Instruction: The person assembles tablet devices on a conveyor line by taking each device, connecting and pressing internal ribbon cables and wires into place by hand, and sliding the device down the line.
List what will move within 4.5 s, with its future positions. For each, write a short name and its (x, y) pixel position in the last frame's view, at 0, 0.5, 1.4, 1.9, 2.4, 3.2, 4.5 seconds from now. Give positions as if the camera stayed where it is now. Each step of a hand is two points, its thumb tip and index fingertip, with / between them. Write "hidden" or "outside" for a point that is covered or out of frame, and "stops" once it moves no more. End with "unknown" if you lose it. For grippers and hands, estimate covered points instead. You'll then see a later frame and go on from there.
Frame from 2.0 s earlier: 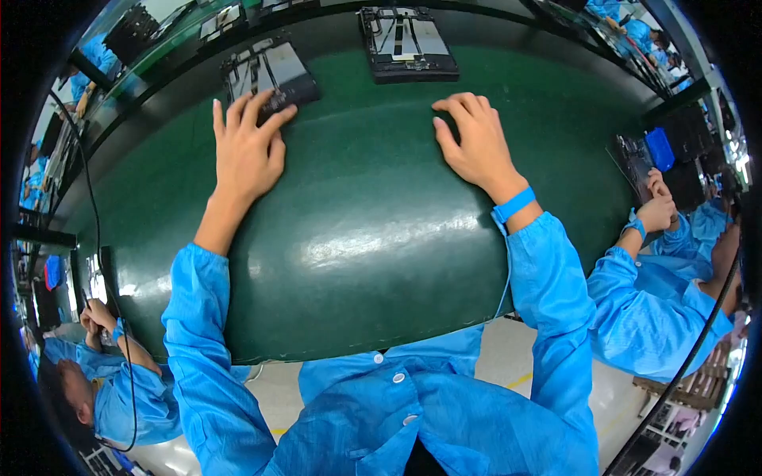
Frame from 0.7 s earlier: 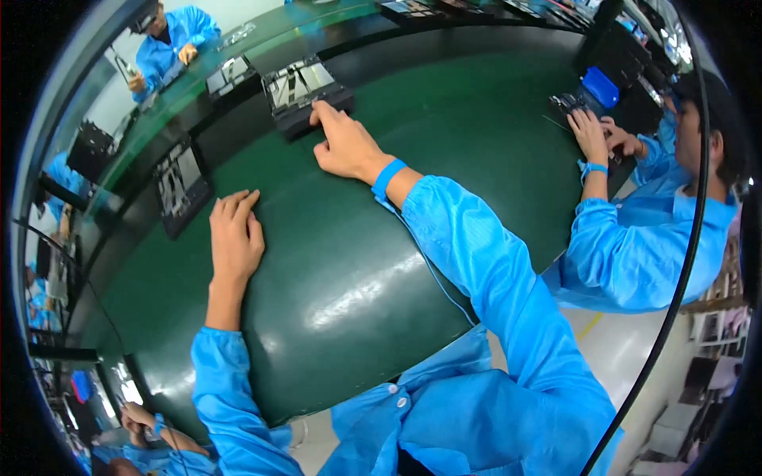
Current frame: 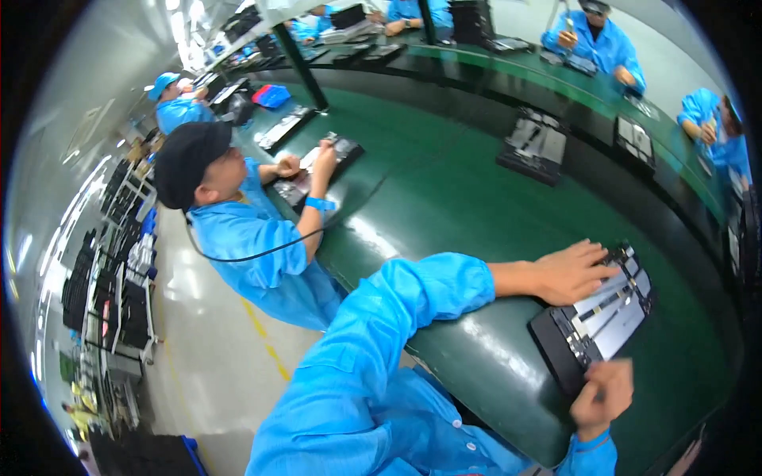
open tablet with exposed cables on black tray: (595, 317) (584, 327) (568, 347) (572, 348) (576, 345) (574, 346) (579, 341)
left hand: (594, 287)/(613, 264) (569, 293)/(588, 265) (552, 289)/(579, 274) (549, 306)/(588, 282) (549, 308)/(588, 284) (547, 308)/(587, 285) (541, 317)/(561, 307)
right hand: (596, 377)/(591, 378) (628, 285)/(635, 270) (609, 284)/(610, 272) (600, 302)/(605, 305) (590, 320)/(600, 318) (588, 323)/(598, 320) (580, 338)/(588, 338)

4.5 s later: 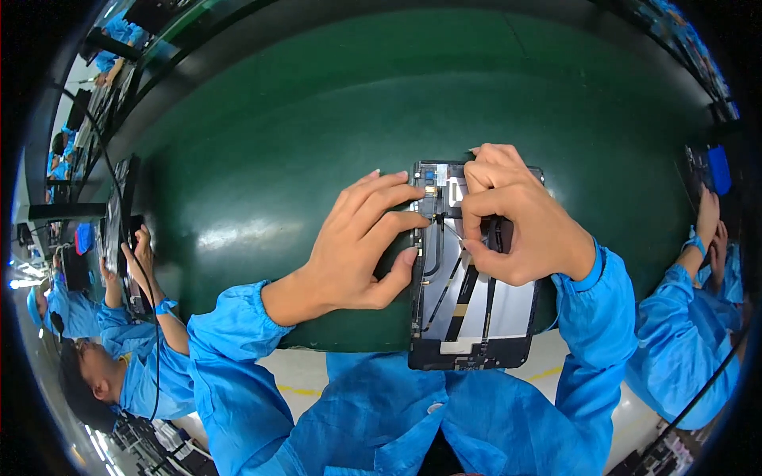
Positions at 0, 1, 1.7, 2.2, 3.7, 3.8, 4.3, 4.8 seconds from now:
open tablet with exposed cables on black tray: (476, 265) (478, 267) (481, 263) (495, 265) (474, 265) stops
left hand: (403, 254)/(420, 222) (434, 272)/(430, 222) (451, 263)/(482, 260) (460, 268)/(485, 238) (488, 271)/(512, 228) (488, 271)/(512, 228) (490, 271)/(519, 228) (495, 273)/(521, 230)
right hand: (480, 243)/(491, 238) (531, 211)/(538, 202) (545, 209)/(550, 201) (545, 217)/(546, 211) (549, 224)/(555, 220) (549, 224)/(556, 221) (548, 222)/(555, 219) (538, 200)/(546, 196)

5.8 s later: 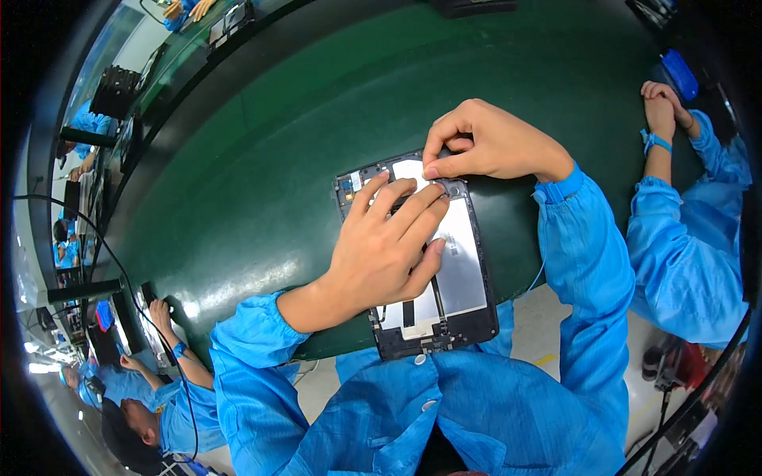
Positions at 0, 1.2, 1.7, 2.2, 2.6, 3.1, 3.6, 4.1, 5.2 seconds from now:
left hand: (436, 242)/(445, 203) (433, 239)/(446, 202) (416, 243)/(443, 200) (417, 244)/(447, 199) (420, 239)/(446, 202) (423, 219)/(439, 198) (426, 219)/(442, 197) (430, 223)/(445, 198) (415, 208)/(421, 197)
right hand: (432, 176)/(433, 168) (424, 179)/(426, 169) (422, 179)/(423, 169) (417, 175)/(421, 167) (420, 176)/(422, 170) (429, 174)/(426, 165) (463, 201)/(422, 149) (467, 194)/(426, 151) (464, 186)/(426, 151)

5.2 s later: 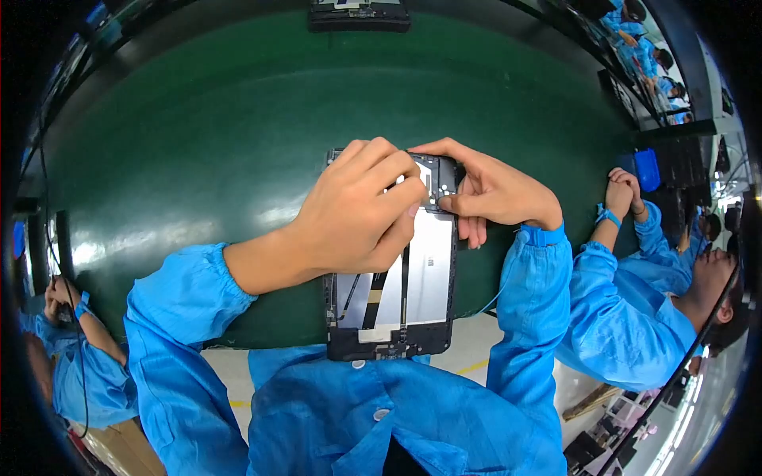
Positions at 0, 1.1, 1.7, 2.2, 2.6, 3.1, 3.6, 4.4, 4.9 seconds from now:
left hand: (402, 208)/(414, 199) (315, 318)/(331, 298) (315, 329)/(321, 312) (324, 338)/(327, 311) (326, 329)/(330, 309) (313, 306)/(328, 279) (313, 287)/(328, 262) (324, 306)/(327, 263) (329, 305)/(327, 263)
right hand: (446, 201)/(416, 155) (365, 283)/(358, 272) (377, 279)/(367, 273) (373, 270)/(358, 257) (377, 262)/(360, 247) (362, 253)/(361, 241) (366, 240)/(359, 232) (366, 239)/(364, 230) (375, 226)/(370, 214)

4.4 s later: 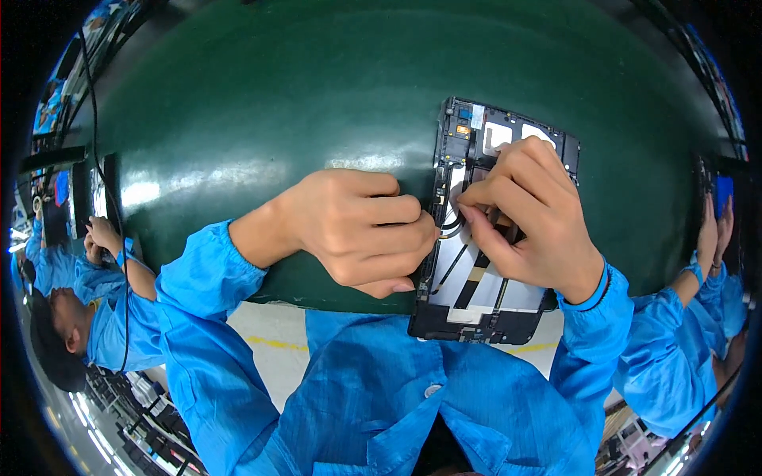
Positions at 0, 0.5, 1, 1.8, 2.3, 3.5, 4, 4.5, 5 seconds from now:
open tablet with exposed cables on black tray: (495, 224) (485, 218) (465, 218) (474, 285) (479, 294) (532, 279) (548, 261) (588, 282) (565, 285)
left hand: (414, 279)/(426, 230) (420, 279)/(425, 228) (427, 267)/(431, 211) (419, 224)/(431, 192) (423, 207)/(436, 174) (427, 220)/(445, 162) (424, 199)/(447, 164) (412, 189)/(444, 166) (408, 292)/(445, 284)
right hand: (474, 211)/(477, 201) (488, 198)/(488, 186) (475, 181)/(472, 170) (477, 176)/(473, 163) (478, 174)/(473, 160) (481, 163)/(472, 146) (482, 164)/(464, 128) (516, 142)/(522, 77) (523, 123)/(536, 74)

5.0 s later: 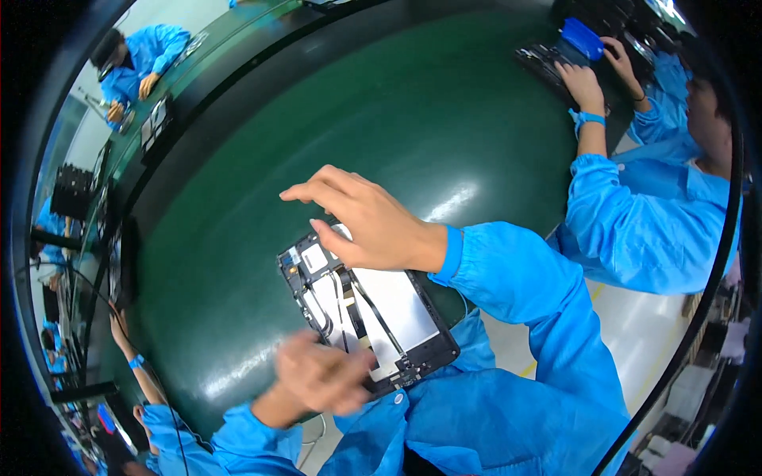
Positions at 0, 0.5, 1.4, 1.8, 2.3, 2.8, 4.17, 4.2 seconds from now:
open tablet with exposed cables on black tray: (367, 309) (319, 192) (204, 138) (187, 155) stops
left hand: (356, 377)/(372, 356) (316, 271)/(340, 246) (274, 166)/(263, 139) (275, 168)/(274, 151) (280, 165)/(279, 150) (283, 162)/(282, 145) (265, 161)/(259, 146) (265, 161)/(260, 146)
right hand: (322, 223)/(291, 194) (330, 175)/(309, 146) (356, 165)/(338, 145) (352, 176)/(338, 173) (359, 176)/(347, 177) (362, 174)/(352, 173) (346, 174)/(339, 175) (347, 174)/(340, 176)

